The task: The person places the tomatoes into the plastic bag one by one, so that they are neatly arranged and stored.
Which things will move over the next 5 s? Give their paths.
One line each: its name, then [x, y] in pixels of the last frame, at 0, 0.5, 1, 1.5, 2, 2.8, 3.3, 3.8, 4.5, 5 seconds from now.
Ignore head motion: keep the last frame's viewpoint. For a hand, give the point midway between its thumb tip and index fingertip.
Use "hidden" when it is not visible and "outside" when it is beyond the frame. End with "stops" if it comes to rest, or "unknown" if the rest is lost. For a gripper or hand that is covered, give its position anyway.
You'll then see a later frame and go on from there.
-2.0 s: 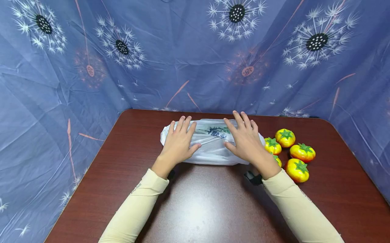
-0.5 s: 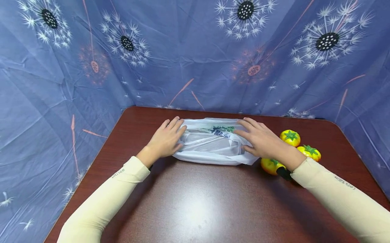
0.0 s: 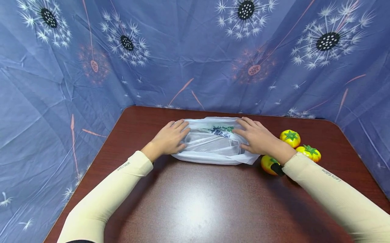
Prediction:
left hand: [191, 137] [191, 142] [188, 145] [187, 146] [184, 145] [184, 142] [184, 136] [198, 147] [196, 139] [192, 138]
right hand: [240, 139] [240, 144] [241, 144] [243, 147] [245, 147] [246, 144] [249, 146] [244, 150] [243, 145] [246, 144]

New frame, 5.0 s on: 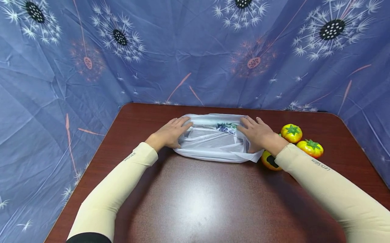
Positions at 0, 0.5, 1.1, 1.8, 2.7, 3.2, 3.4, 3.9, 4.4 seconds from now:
right hand: [246, 140] [249, 143] [247, 139] [252, 136] [259, 132] [279, 131] [284, 131] [299, 129] [302, 129]

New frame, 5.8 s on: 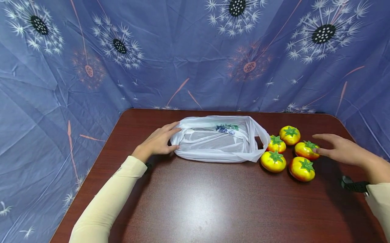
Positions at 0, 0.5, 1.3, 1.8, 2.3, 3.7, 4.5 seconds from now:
yellow-red tomato: [307, 151] [307, 151] [307, 151] [308, 151] [308, 152] [316, 143] [300, 129]
right hand: [317, 144] [316, 148] [311, 148] [309, 150] [310, 151] [316, 141] [302, 129]

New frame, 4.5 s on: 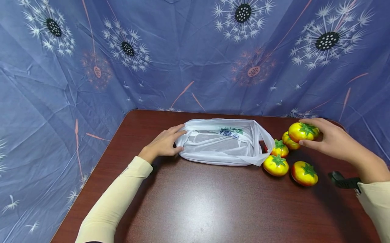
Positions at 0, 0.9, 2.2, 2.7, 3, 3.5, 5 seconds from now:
yellow-red tomato: [303, 132] [277, 126] [236, 129] [223, 130] [211, 130] [208, 132] [199, 133]
right hand: [305, 133] [276, 126] [236, 129] [223, 130] [211, 131] [209, 132] [198, 132]

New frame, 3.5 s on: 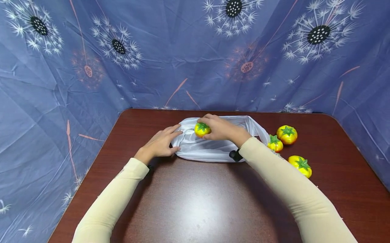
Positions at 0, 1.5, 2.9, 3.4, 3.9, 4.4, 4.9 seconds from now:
yellow-red tomato: [203, 130] [194, 131] [192, 129] [193, 130] [195, 131] stops
right hand: [203, 130] [193, 130] [192, 131] [192, 131] [194, 129] [201, 123] [217, 121]

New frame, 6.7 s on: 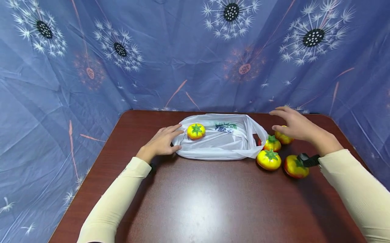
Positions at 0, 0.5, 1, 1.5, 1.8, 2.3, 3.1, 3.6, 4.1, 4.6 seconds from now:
yellow-red tomato: [283, 136] [283, 136] [283, 136] [284, 134] [283, 134] [283, 134] [286, 134] [283, 115] [266, 112] [253, 111]
right hand: [275, 121] [288, 131] [292, 135] [289, 135] [289, 135] [287, 135] [290, 134] [285, 116] [269, 113] [256, 113]

